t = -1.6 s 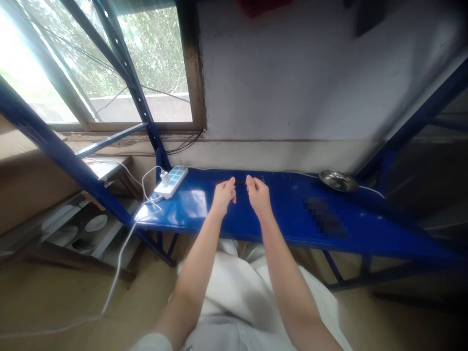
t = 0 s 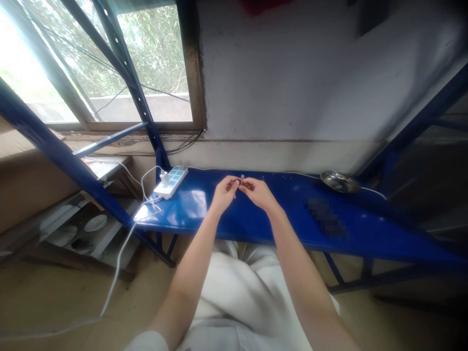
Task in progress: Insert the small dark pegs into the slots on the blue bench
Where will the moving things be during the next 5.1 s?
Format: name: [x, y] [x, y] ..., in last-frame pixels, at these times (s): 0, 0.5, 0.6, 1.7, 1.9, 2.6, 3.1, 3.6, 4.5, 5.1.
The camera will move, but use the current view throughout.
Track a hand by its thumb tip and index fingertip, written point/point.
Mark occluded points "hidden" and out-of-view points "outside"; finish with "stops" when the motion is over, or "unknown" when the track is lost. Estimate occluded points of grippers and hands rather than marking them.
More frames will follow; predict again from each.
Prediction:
small dark peg with silvery tip: [244, 180] [245, 181] [251, 180] [262, 190] stops
small dark peg cap: [236, 183] [242, 182] [249, 182] [259, 189] stops
small dark peg with silvery tip: hidden hidden hidden [224, 185] [224, 185] [224, 185] [224, 185] [224, 185] [230, 180] [246, 174]
small dark peg cap: hidden hidden hidden [224, 182] [224, 182] [224, 182] [224, 181] [224, 181] [229, 177] [241, 173]
left hand: [239, 182]/[240, 182] [231, 184]/[231, 179] [228, 191]/[228, 188] [230, 202]/[231, 199] [230, 202]/[231, 199] [230, 202]/[231, 199] [223, 191]/[224, 187] [225, 183]/[225, 180] [231, 178]/[232, 179] [242, 176]/[243, 173]
right hand: [238, 186]/[239, 188] [240, 182]/[242, 186] [246, 180]/[248, 185] [258, 192]/[258, 193] [257, 191]/[258, 193] [261, 192]/[262, 194] [263, 195]/[266, 194] [252, 192]/[251, 194] [252, 190]/[250, 192] [253, 168]/[256, 182]

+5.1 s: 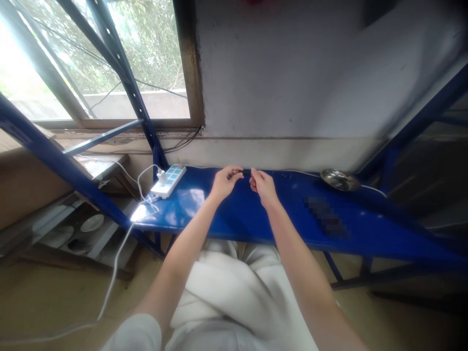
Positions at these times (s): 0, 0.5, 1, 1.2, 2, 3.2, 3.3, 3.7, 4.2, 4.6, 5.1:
small dark peg with silvery tip: [245, 173] [243, 173] [242, 174] [243, 176] [244, 182] [262, 193] stops
small dark peg cap: [240, 172] [236, 172] [233, 172] [226, 169] [239, 181] [259, 191] stops
small dark peg with silvery tip: [218, 185] [218, 185] [218, 185] [218, 185] [218, 185] [218, 185] [218, 185] [218, 185] [218, 185] [218, 185] [226, 178]
left hand: [241, 175]/[242, 171] [236, 168]/[235, 177] [235, 169]/[232, 177] [229, 166]/[228, 172] [239, 179]/[237, 182] [231, 201]/[232, 203] [230, 201]/[232, 203] [231, 201]/[232, 203] [231, 201]/[232, 203] [211, 191]/[210, 185] [219, 185]/[222, 177]
right hand: [252, 167]/[255, 181] [247, 169]/[249, 178] [243, 177]/[244, 178] [245, 179]/[247, 181] [238, 185]/[242, 188] [257, 193]/[258, 196] [257, 194]/[257, 196] [256, 194]/[257, 196] [262, 195]/[262, 197] [261, 195]/[262, 197] [266, 190]/[265, 193]

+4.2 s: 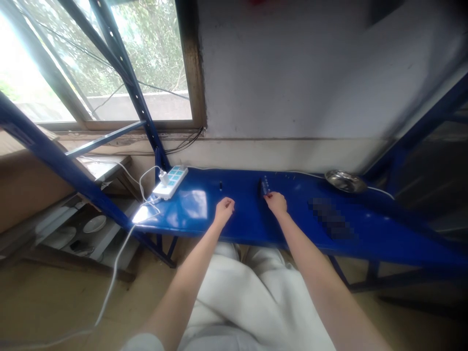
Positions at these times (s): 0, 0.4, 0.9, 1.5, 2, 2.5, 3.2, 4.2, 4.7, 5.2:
small dark peg with silvery tip: [221, 187] [221, 187] [228, 180] [240, 170] [242, 174] [243, 175] [241, 181] [252, 177] [272, 193] [268, 198]
small dark peg cap: [221, 183] [221, 183] [226, 178] [234, 169] [237, 173] [236, 174] [234, 181] [229, 168] [255, 192] [258, 197]
left hand: [233, 203]/[234, 205] [213, 192]/[212, 187] [221, 186]/[224, 178] [231, 162]/[232, 174] [236, 171]/[237, 174] [235, 171]/[235, 182] [234, 175]/[230, 187] [236, 170]/[234, 174] [261, 195]/[258, 193] [261, 199]/[259, 200]
right hand: [265, 196]/[265, 198] [264, 197]/[265, 198] [269, 192]/[268, 195] [257, 172]/[255, 186] [247, 168]/[247, 185] [247, 171]/[250, 186] [242, 181]/[245, 188] [254, 182]/[252, 181] [272, 195]/[271, 195] [267, 200]/[267, 200]

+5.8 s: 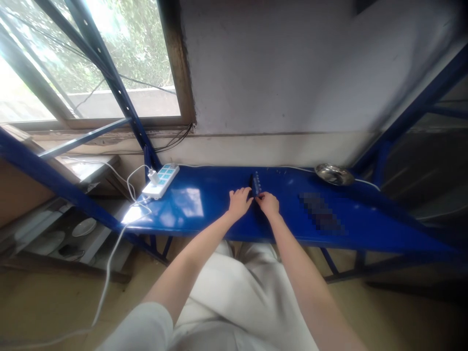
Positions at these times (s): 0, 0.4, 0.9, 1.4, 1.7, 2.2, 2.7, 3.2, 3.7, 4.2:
small dark peg with silvery tip: [258, 195] [258, 195] [247, 182] [235, 182] [234, 182] [235, 185] [231, 182] [214, 185] stops
small dark peg cap: [251, 195] [248, 194] [224, 184] [215, 183] [215, 182] [225, 185] [225, 178] [214, 181] stops
left hand: [251, 197]/[251, 191] [246, 195]/[250, 194] [230, 182]/[229, 181] [222, 181]/[221, 180] [221, 180]/[222, 178] [227, 184]/[230, 181] [228, 178]/[229, 178] [213, 182]/[215, 183] stops
right hand: [257, 198]/[259, 197] [258, 197]/[258, 198] [248, 187]/[248, 189] [237, 186]/[237, 188] [237, 186]/[237, 188] [237, 187]/[237, 189] [237, 188]/[237, 187] [249, 187]/[247, 188] [251, 187]/[248, 189] [257, 186]/[256, 186]

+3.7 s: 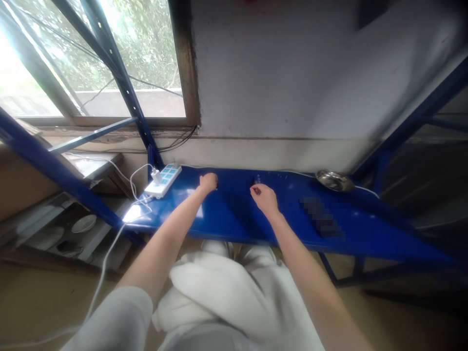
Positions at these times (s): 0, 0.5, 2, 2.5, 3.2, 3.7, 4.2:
small dark peg with silvery tip: hidden hidden [260, 194] [254, 193] [247, 193] [242, 190] [221, 183]
small dark peg cap: hidden hidden [246, 185] [241, 185] [234, 183] [235, 182] [220, 179]
left hand: [215, 185]/[218, 183] [215, 185]/[217, 181] [247, 188]/[248, 185] [242, 187]/[243, 184] [236, 186]/[237, 183] [236, 184]/[237, 182] [221, 181]/[222, 182]
right hand: [253, 190]/[250, 192] [259, 188]/[258, 189] [258, 196]/[259, 196] [252, 192]/[251, 194] [248, 192]/[246, 195] [242, 191]/[242, 190] [249, 195]/[247, 190]

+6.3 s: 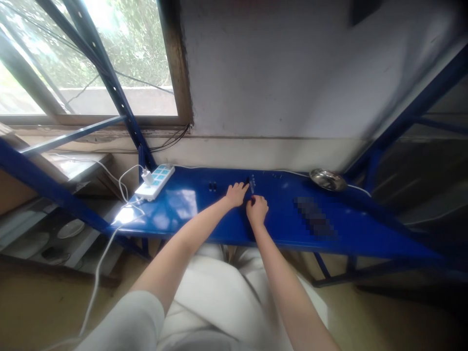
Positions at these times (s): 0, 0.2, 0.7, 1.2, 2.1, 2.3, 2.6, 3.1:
small dark peg with silvery tip: [253, 188] [253, 188] [253, 188] [248, 192] [236, 183] stops
small dark peg cap: [247, 187] [246, 186] [235, 186] [225, 183] [218, 184] stops
left hand: [240, 196]/[249, 185] [243, 192]/[247, 188] [237, 188]/[237, 187] [228, 184]/[228, 183] [222, 183]/[220, 181] stops
right hand: [252, 201]/[250, 197] [251, 202]/[251, 197] [245, 197]/[247, 193] [242, 196]/[243, 195] [242, 183]/[241, 186] stops

